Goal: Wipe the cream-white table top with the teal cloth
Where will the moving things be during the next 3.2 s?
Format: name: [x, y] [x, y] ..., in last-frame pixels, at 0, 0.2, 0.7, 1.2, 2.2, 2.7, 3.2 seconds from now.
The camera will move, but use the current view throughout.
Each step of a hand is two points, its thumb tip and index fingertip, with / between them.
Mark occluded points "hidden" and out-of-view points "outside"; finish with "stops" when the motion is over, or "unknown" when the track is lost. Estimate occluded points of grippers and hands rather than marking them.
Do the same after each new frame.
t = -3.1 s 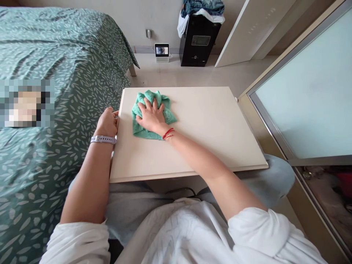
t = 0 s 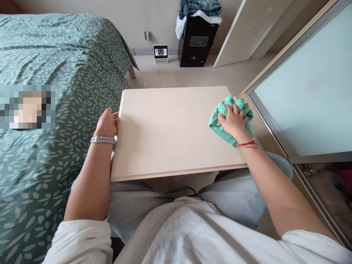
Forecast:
teal cloth: [230, 120] [221, 123] [139, 132] [149, 131] [220, 124] [143, 146] [156, 141]
right hand: [219, 113]/[220, 106] [207, 116]/[210, 109] [128, 137]/[121, 126] [139, 136]/[131, 125] [205, 119]/[209, 110] [129, 153]/[122, 138] [147, 149]/[136, 136]

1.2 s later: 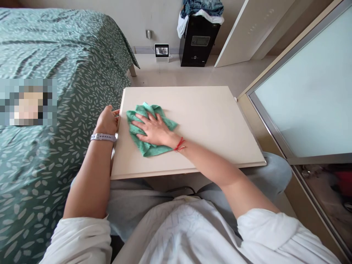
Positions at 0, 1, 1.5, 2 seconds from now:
teal cloth: [150, 130] [220, 124] [144, 144] [157, 140]
right hand: [140, 135]/[131, 123] [206, 119]/[210, 110] [129, 151]/[123, 136] [147, 147]/[137, 134]

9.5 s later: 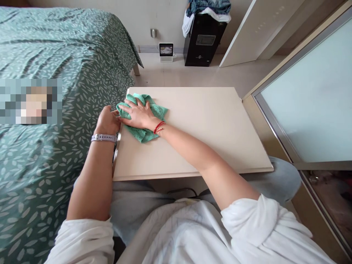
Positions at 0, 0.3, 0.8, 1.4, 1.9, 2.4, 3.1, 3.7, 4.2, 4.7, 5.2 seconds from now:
teal cloth: [141, 117] [176, 102] [230, 101] [228, 115] [156, 115] [141, 129] [229, 111] [240, 126] [179, 123] [141, 136] [174, 125]
right hand: [121, 120]/[119, 106] [159, 100]/[159, 88] [219, 90]/[220, 86] [212, 106]/[216, 99] [139, 117]/[140, 103] [123, 136]/[120, 126] [214, 105]/[212, 97] [227, 114]/[231, 108] [163, 119]/[164, 107] [119, 147]/[117, 134] [160, 131]/[151, 120]

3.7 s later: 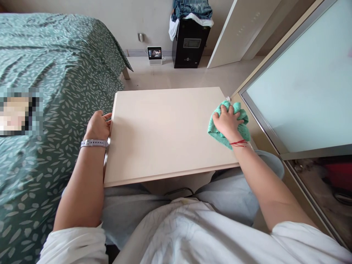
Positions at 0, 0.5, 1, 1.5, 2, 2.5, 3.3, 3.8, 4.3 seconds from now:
teal cloth: [228, 123] [170, 124] [133, 139] [165, 127] [224, 117] [209, 128] [130, 143] [152, 138] [229, 122]
right hand: [215, 113]/[219, 107] [154, 122]/[154, 110] [110, 152]/[107, 140] [152, 133]/[142, 123] [209, 110]/[209, 105] [191, 120]/[194, 112] [108, 151]/[107, 139] [138, 146]/[129, 134] [212, 115]/[213, 109]

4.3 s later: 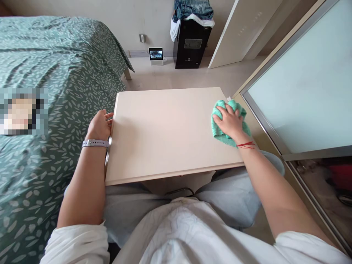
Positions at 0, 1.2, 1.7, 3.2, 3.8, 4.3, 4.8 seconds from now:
teal cloth: [229, 122] [132, 154] [167, 141] [141, 155] [146, 158] [232, 135] [225, 146]
right hand: [212, 115]/[213, 109] [109, 167]/[106, 156] [152, 148]/[144, 137] [117, 160]/[117, 146] [126, 166]/[122, 152] [214, 127]/[215, 119] [207, 139]/[210, 131]

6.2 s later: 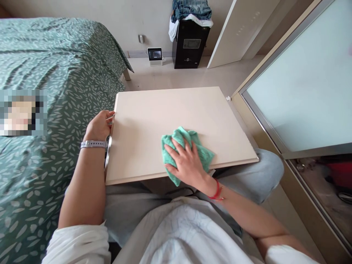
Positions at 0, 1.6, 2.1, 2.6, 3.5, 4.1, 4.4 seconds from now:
teal cloth: [185, 153] [194, 97] [148, 99] [132, 108] [142, 166] [155, 104] [181, 96]
left hand: [113, 116]/[114, 111] [114, 116]/[114, 113] [115, 116]/[115, 114] [104, 111]/[110, 113] [102, 112]/[109, 111] [105, 112]/[111, 111] [106, 111]/[111, 111]
right hand: [165, 162]/[162, 146] [180, 94]/[181, 90] [133, 99]/[134, 94] [117, 116]/[113, 110] [143, 185]/[128, 190] [141, 111]/[137, 103] [165, 97]/[164, 91]

